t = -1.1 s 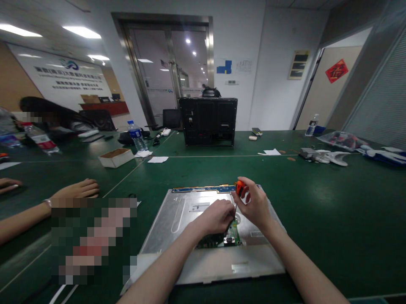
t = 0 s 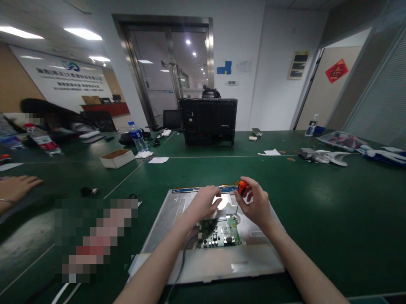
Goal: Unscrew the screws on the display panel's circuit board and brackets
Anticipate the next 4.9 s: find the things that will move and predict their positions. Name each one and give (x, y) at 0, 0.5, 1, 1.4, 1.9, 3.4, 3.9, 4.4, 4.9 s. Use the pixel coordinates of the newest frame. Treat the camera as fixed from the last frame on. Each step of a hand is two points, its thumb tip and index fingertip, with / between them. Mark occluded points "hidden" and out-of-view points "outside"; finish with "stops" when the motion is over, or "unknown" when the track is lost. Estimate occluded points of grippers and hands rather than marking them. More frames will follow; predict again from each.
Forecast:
orange-handled screwdriver: (241, 193) (241, 194) (241, 193) (241, 193) (243, 197) (247, 201) stops
left hand: (219, 201)/(219, 200) (194, 209)/(196, 210) (229, 229)/(232, 229) (236, 242)/(237, 243) (236, 246)/(238, 244) (237, 239)/(238, 243) stops
right hand: (237, 191)/(239, 180) (237, 191)/(238, 181) (238, 191)/(239, 180) (238, 191)/(239, 180) (239, 194)/(241, 184) (242, 194)/(243, 188) stops

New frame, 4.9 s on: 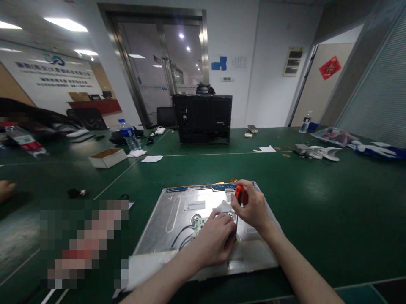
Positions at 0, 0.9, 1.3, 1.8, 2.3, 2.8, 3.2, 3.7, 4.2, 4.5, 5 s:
orange-handled screwdriver: (239, 200) (241, 200) (242, 202) (239, 207) stops
right hand: (234, 194)/(235, 187) (235, 194)/(237, 188) (236, 197)/(237, 189) (233, 201)/(234, 193) (232, 205)/(235, 198) (229, 208)/(228, 199) (233, 208)/(228, 197) (234, 211)/(227, 196) (230, 208)/(229, 198) (237, 209)/(227, 195) (230, 208)/(228, 197)

